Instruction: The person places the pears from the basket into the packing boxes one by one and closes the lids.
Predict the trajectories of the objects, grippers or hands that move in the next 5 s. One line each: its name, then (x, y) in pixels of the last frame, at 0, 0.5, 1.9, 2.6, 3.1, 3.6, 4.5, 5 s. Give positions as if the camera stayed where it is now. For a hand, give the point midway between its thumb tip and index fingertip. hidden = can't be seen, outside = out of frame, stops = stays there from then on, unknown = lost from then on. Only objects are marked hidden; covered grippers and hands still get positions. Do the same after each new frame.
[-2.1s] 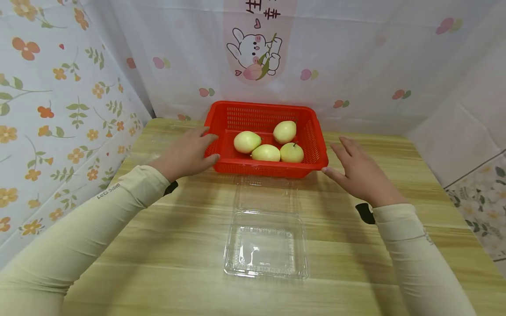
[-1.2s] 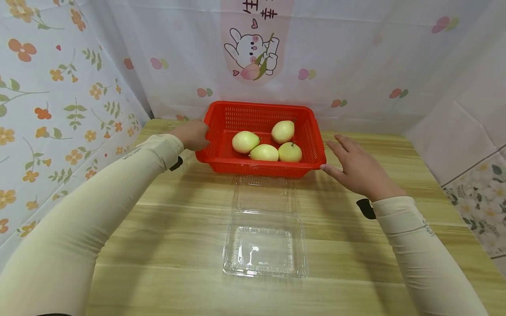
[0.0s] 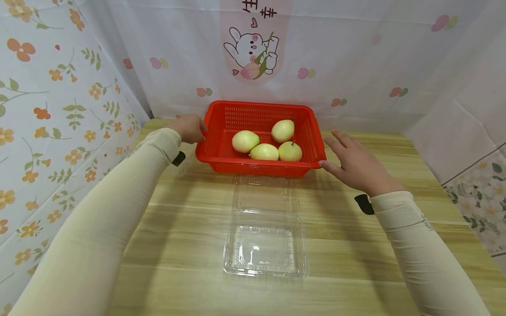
right hand: (326, 153) (325, 151) (307, 148) (301, 151) (296, 149) (295, 149) (291, 153) (288, 151)

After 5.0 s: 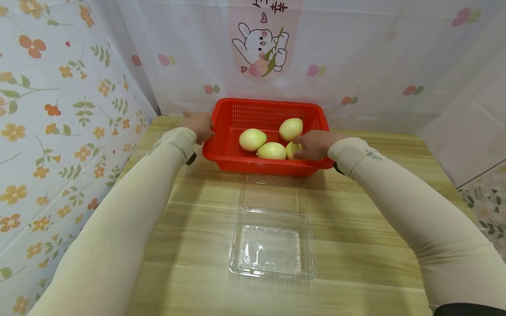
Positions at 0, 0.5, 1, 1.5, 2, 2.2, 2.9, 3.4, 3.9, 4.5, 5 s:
pale yellow pear: (297, 151) (297, 151) (296, 148) (295, 148) (295, 147) (295, 146) (294, 147) (294, 146) (296, 144) (295, 142) (295, 138)
right hand: (296, 150) (294, 147) (293, 144) (293, 142) (293, 143) (294, 144) (293, 146) (291, 148) (294, 145) (293, 144) (292, 139)

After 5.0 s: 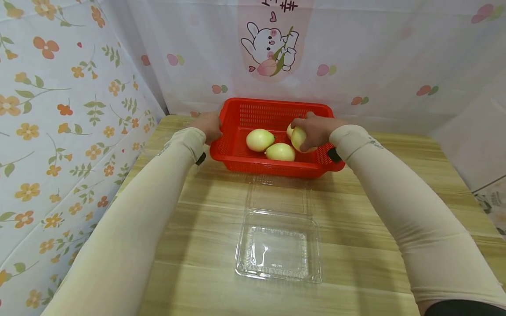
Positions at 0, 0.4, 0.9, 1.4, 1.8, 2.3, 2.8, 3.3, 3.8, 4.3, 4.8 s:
pale yellow pear: (304, 139) (306, 136) (307, 138) (311, 139) (308, 141) (305, 146) (309, 150) (312, 157) (310, 168) (306, 185) (305, 199)
right hand: (301, 140) (303, 136) (305, 137) (308, 138) (305, 139) (302, 145) (305, 148) (309, 155) (306, 170) (302, 189) (300, 202)

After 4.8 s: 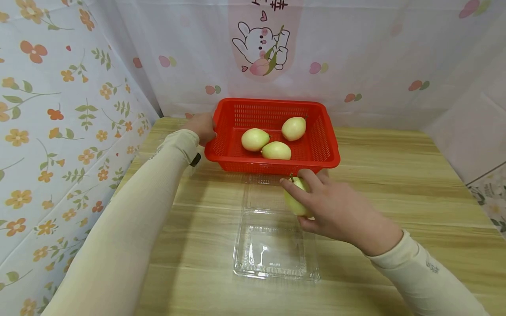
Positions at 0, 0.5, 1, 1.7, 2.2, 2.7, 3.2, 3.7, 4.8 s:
pale yellow pear: (300, 197) (295, 212) (291, 225) (287, 240) (287, 242) (288, 238) (286, 241) (272, 241) (272, 241)
right hand: (294, 200) (289, 217) (284, 229) (281, 243) (281, 244) (284, 240) (284, 241) (283, 239) (287, 208)

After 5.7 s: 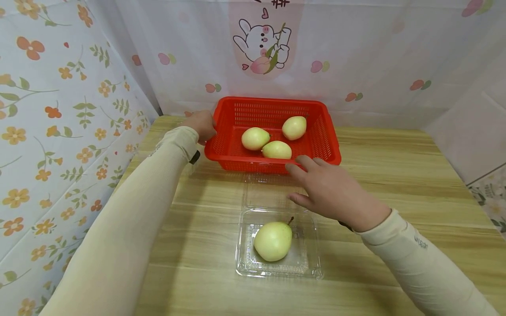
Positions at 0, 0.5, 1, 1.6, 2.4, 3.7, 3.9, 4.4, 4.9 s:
right hand: (294, 185) (294, 171) (293, 162) (289, 151) (293, 141) (296, 126) stops

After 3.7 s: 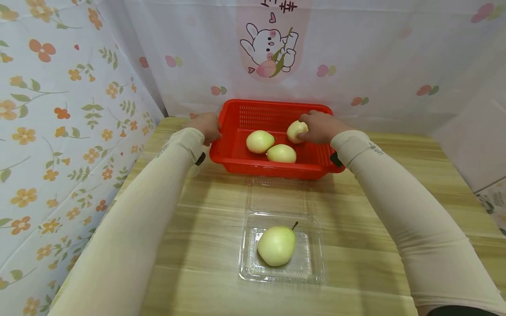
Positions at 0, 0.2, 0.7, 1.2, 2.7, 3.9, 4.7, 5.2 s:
right hand: (301, 130) (300, 130) (298, 131) (298, 130) (294, 138) stops

